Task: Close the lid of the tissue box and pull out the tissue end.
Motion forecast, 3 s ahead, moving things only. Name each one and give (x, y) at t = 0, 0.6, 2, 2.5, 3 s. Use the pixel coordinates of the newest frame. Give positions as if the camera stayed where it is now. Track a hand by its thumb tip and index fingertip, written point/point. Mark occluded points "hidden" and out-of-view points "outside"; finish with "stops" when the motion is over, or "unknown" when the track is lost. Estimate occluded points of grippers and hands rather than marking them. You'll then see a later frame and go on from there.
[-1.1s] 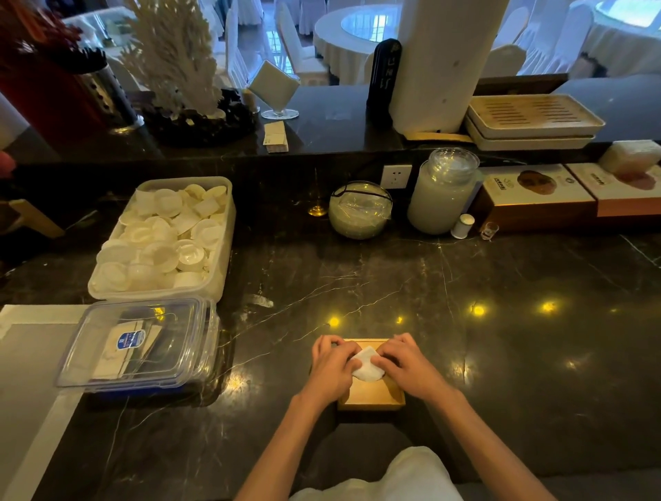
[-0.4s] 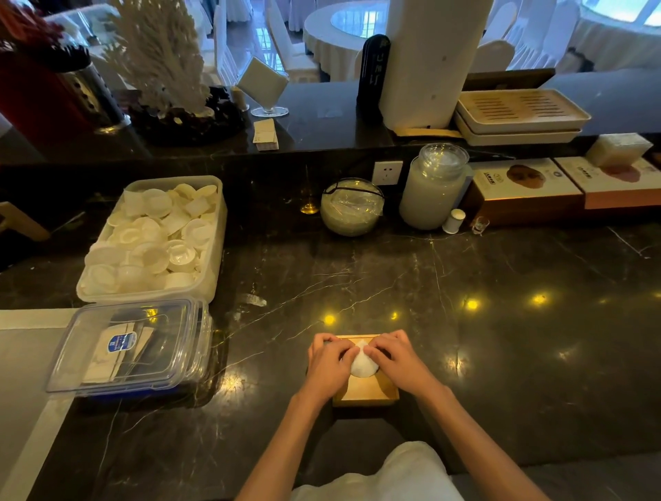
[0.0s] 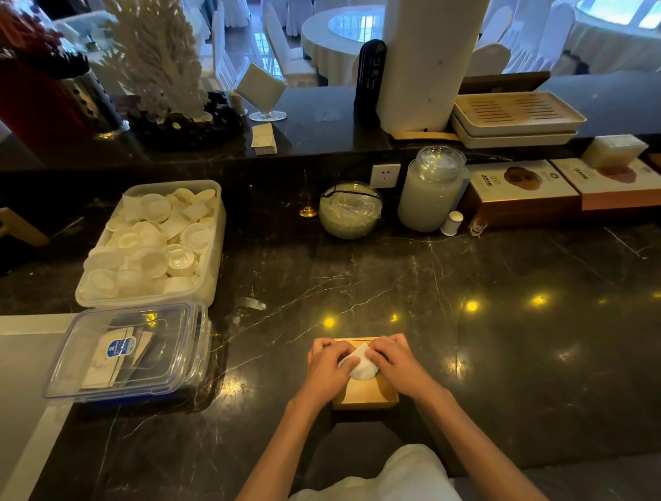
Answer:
wooden tissue box: (365, 376) (364, 377) (288, 240) (282, 223) (282, 223)
white tissue: (362, 364) (360, 362) (284, 232) (279, 215) (279, 215)
left hand: (357, 357)/(357, 359) (357, 366)/(355, 357) (264, 230)/(272, 230) (260, 216)/(269, 214) (260, 216)/(267, 216)
right hand: (366, 351)/(364, 359) (366, 366)/(361, 345) (305, 223)/(309, 221) (299, 206)/(302, 204) (298, 205)/(301, 203)

